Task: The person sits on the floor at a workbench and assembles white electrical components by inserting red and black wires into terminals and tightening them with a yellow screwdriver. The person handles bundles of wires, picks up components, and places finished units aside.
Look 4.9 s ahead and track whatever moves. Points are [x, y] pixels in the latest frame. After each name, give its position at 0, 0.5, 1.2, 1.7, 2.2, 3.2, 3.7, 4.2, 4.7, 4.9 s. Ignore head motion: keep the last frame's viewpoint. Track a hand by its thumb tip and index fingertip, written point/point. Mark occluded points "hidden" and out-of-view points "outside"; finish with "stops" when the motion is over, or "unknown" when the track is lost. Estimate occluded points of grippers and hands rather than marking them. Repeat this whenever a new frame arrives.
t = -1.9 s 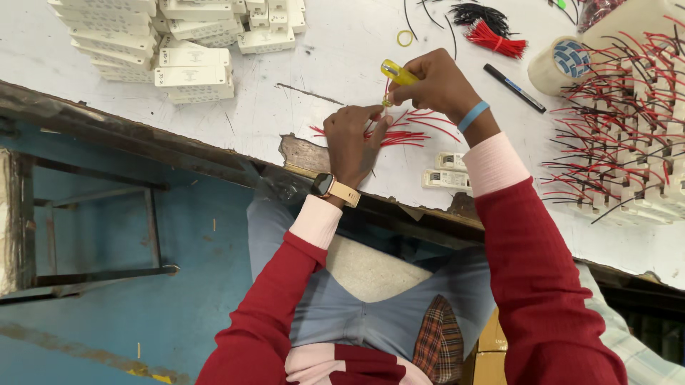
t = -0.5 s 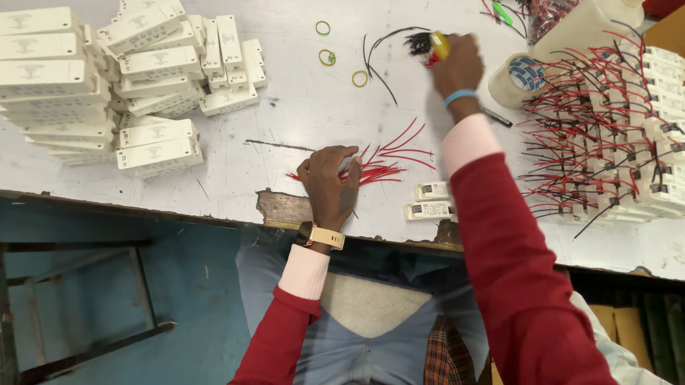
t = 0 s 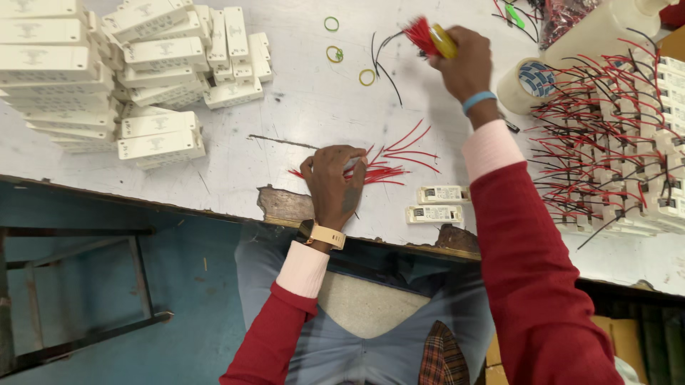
yellow screwdriver: [444, 43] [392, 7] [405, 62] [398, 47] [416, 56] hidden hidden hidden [508, 189] [491, 188]
banded bundle of red wires: [425, 37] [338, 15] stops
short black wire: hidden hidden hidden hidden hidden hidden [402, 202] [408, 176] [410, 202] [411, 202]
left hand: [364, 163]/[364, 157] [364, 162]/[363, 158] [362, 162]/[361, 158] [363, 163]/[361, 160] [365, 164]/[364, 160] [367, 157]/[372, 147] [396, 170]/[396, 170] [416, 174]/[421, 175] [417, 199]/[418, 192] [416, 198]/[415, 194]
right hand: [430, 59]/[439, 43] [380, 20]/[385, 4] [404, 77]/[411, 63] [401, 62]/[395, 49] [419, 73]/[411, 65] unknown

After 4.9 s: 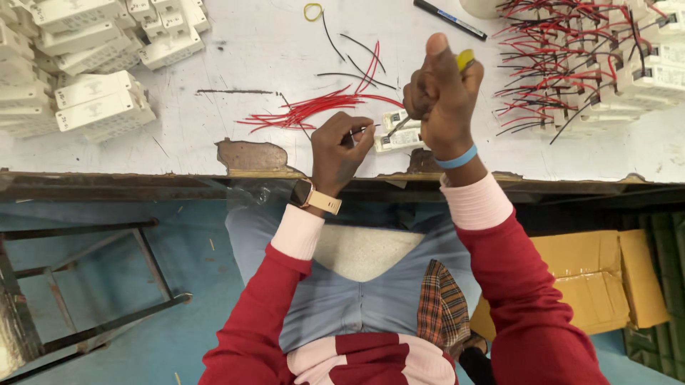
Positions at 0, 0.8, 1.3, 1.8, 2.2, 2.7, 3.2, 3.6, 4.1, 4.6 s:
yellow screwdriver: [433, 91] [425, 89] [431, 85] [420, 99] [413, 98] [408, 84] [393, 81] [392, 92] [398, 92] [392, 92]
short black wire: [362, 129] [363, 131] [361, 131] [370, 134] [375, 137] [348, 144] [340, 147] [340, 147] hidden hidden
short red wire: hidden hidden hidden hidden hidden hidden [364, 95] [349, 111] [346, 136] [346, 139]
left hand: [371, 126]/[369, 122] [372, 133]/[373, 128] [372, 134]/[373, 130] [376, 138]/[375, 134] [384, 139]/[382, 135] [351, 143]/[350, 136] [341, 118]/[340, 102] [327, 99]/[336, 93] [350, 138]/[348, 135] [349, 138]/[345, 137]
right hand: [445, 41]/[448, 92] [409, 56]/[427, 101] [421, 49]/[439, 97] [392, 81]/[417, 115] [391, 78]/[408, 110] [383, 98]/[391, 78] [379, 100]/[381, 74] [382, 99]/[381, 95] [428, 43]/[411, 89] [413, 47]/[403, 92]

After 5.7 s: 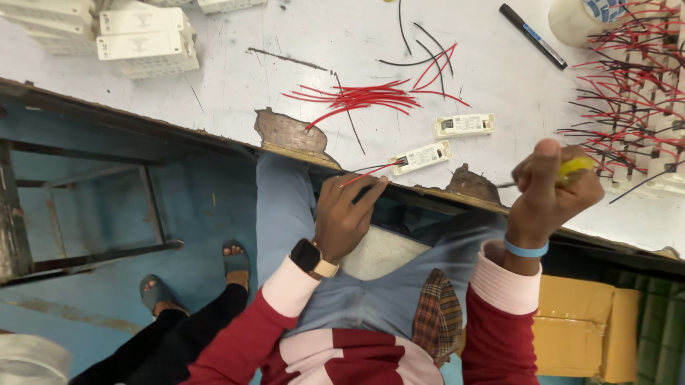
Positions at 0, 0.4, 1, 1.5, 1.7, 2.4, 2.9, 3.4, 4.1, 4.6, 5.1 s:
yellow screwdriver: [557, 172] [489, 150] [516, 148] stops
white electrical component: [421, 158] [422, 150] [433, 148] outside outside hidden hidden hidden hidden hidden hidden
short black wire: [369, 168] [366, 148] hidden hidden hidden hidden hidden hidden hidden hidden hidden
short red wire: [367, 173] [364, 152] [379, 138] [639, 125] outside hidden hidden hidden hidden hidden hidden
short black wire: [438, 44] [438, 44] [438, 44] [438, 44] [438, 44] [438, 44] [438, 44] [448, 26] outside [442, 66] [438, 137]
left hand: [370, 198]/[384, 181] [398, 181]/[387, 148] [316, 216]/[305, 203] [303, 176]/[294, 179] [303, 183]/[292, 184] [308, 194]/[304, 188] [382, 82]/[381, 77] [380, 88]/[381, 83] [389, 72]/[386, 48] [425, 99]/[421, 57] [432, 144]/[432, 137]
right hand: [535, 141]/[531, 174] [451, 148]/[470, 142] [421, 164]/[437, 128] outside outside unknown

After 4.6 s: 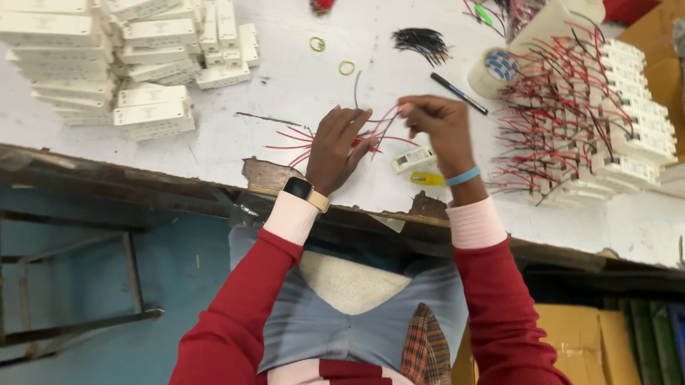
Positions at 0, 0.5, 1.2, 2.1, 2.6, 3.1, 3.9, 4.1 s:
yellow screwdriver: [433, 180] [433, 180] [446, 178] [433, 118] [424, 122] [416, 122] [432, 144] [433, 144]
white electrical component: [413, 159] [407, 160] [397, 160] [388, 154] stops
short black wire: [383, 121] [392, 174] [359, 147] [370, 159] [371, 157] [373, 156] [359, 152] [354, 151]
short red wire: [396, 138] [396, 138] [396, 138] hidden hidden hidden [391, 140] [401, 122]
left hand: [374, 143]/[366, 115] [386, 178]/[385, 173] [374, 158]/[379, 143] [373, 160]/[370, 157] [372, 162]/[370, 156] [373, 162]/[370, 156] [362, 150]/[372, 141] [374, 135]/[373, 121]
right hand: [404, 110]/[399, 103] [399, 172]/[399, 171] [432, 191]/[437, 169] [425, 91]/[433, 119] [413, 94]/[423, 125] [403, 96]/[413, 123] [416, 147]/[418, 136] [411, 145]/[414, 142]

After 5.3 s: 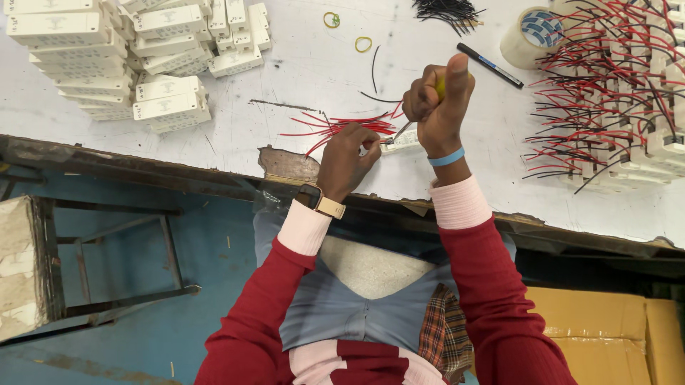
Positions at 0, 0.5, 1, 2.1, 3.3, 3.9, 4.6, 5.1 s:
yellow screwdriver: [430, 101] [424, 106] [422, 108] [428, 108] [462, 141] [447, 127] stops
white electrical component: [402, 141] [402, 141] [402, 141] [402, 141] [414, 185] [607, 231] [627, 231] [572, 217]
short black wire: hidden hidden hidden hidden hidden [539, 203] [571, 200] [528, 192]
short red wire: [376, 142] [374, 139] [377, 140] [378, 141] [389, 173] [552, 215] [577, 213] hidden
left hand: [376, 145]/[375, 139] [376, 142]/[373, 139] [378, 141]/[374, 139] [379, 141]/[372, 141] [382, 175]/[388, 167] [394, 156]/[391, 146] [404, 166]/[401, 158] [373, 162]/[372, 156]
right hand: [471, 61]/[443, 104] [458, 63]/[432, 104] [446, 60]/[427, 102] [454, 56]/[433, 102] [426, 159]/[432, 140] [598, 240]/[604, 223] [609, 231]/[613, 217] [617, 252]/[611, 242]

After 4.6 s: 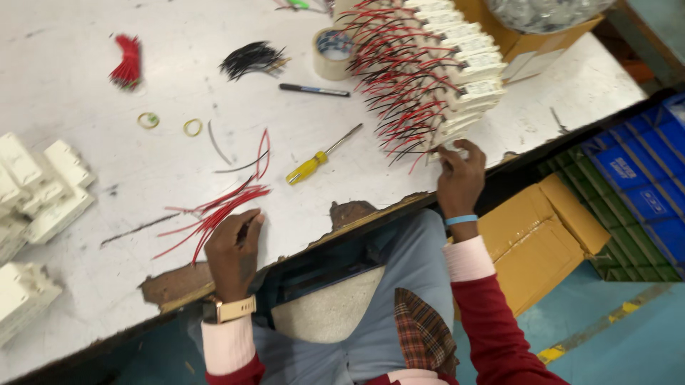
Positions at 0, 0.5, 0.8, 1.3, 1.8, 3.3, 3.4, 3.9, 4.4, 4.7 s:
white electrical component: [454, 151] [384, 155] stops
short black wire: [411, 152] [343, 161] stops
bunch of white electrical components: hidden hidden hidden outside outside [199, 208] [203, 209] [213, 238] [231, 219] [231, 213]
left hand: [262, 215]/[254, 210] [234, 230]/[230, 226] [223, 238]/[217, 234] [20, 173]/outside [22, 188]/outside [190, 230]/[179, 198] [187, 236]/[178, 201] [215, 268]/[152, 230] [249, 258]/[214, 218] [241, 250]/[194, 205]
right hand: [445, 158]/[439, 148] [404, 199]/[396, 194] outside [237, 220]/[220, 219] [237, 215]/[225, 214] [215, 217]/[217, 188] [210, 223]/[214, 192] [246, 219]/[231, 198] [234, 202]/[228, 185] [265, 203]/[256, 189]

